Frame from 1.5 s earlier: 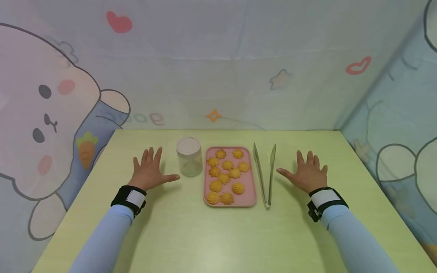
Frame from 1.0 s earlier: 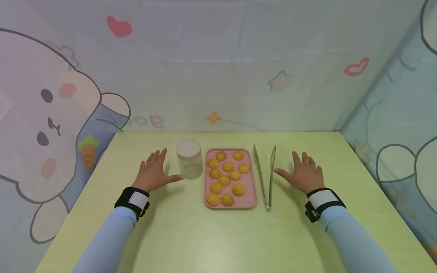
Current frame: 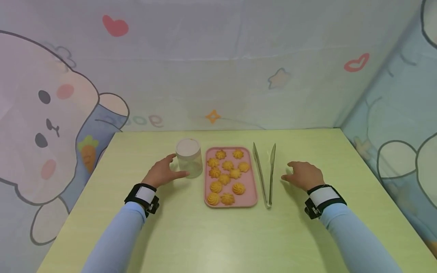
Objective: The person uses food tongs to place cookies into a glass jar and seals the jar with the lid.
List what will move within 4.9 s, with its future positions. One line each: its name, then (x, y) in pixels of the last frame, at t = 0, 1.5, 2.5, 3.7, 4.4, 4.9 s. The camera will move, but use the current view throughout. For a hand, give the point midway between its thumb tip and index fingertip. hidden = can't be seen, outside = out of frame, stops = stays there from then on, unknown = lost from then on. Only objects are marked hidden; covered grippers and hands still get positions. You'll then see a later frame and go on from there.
clear glass jar: (190, 162) (190, 162) (196, 168) (207, 192) (212, 194) (212, 195)
round white jar lid: (188, 148) (189, 149) (202, 162) (215, 186) (224, 190) (224, 191)
left hand: (191, 162) (198, 158) (203, 167) (213, 186) (220, 190) (221, 191)
right hand: (286, 169) (285, 169) (271, 172) (240, 187) (227, 182) (227, 179)

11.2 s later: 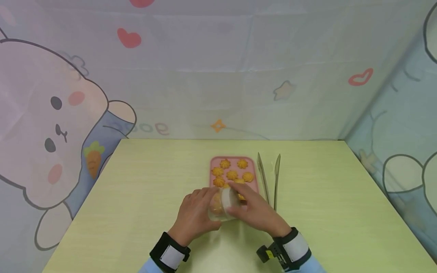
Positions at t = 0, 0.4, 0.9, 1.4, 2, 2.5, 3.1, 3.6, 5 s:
round white jar lid: (231, 202) (231, 202) (232, 202) (232, 201) (231, 201) (232, 201) (233, 201) (233, 200) (257, 191)
right hand: (232, 189) (234, 186) (233, 189) (233, 189) (234, 186) (235, 188) (234, 189) (234, 188) (257, 180)

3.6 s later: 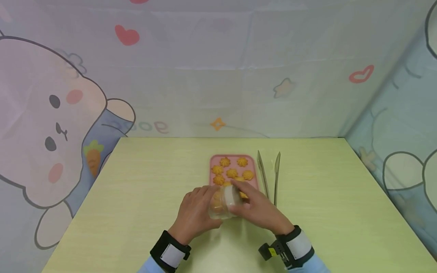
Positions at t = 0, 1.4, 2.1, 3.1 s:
round white jar lid: (233, 199) (257, 190) (299, 182) (308, 196)
right hand: (234, 187) (257, 179) (296, 174) (304, 190)

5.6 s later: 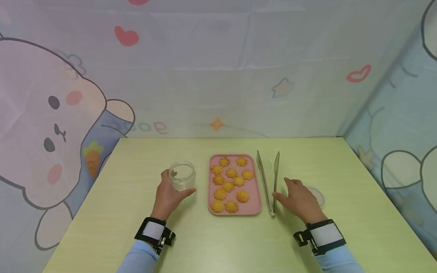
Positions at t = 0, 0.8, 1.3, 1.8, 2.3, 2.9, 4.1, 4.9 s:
metal food tongs: (269, 182) (269, 182) (269, 182) (269, 182) (269, 182) (269, 182) (274, 177) (278, 174)
left hand: (192, 176) (192, 170) (195, 168) (193, 175) (186, 189) (192, 192) stops
right hand: (280, 182) (280, 183) (279, 183) (279, 182) (279, 184) (272, 194) (281, 189) (283, 182)

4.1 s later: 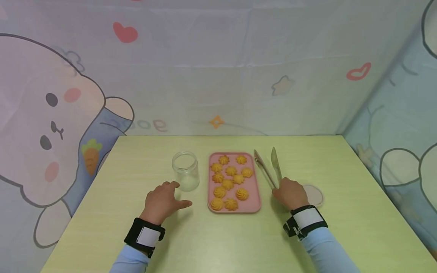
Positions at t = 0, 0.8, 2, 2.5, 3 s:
left hand: (193, 191) (191, 188) (185, 172) (192, 164) (197, 165)

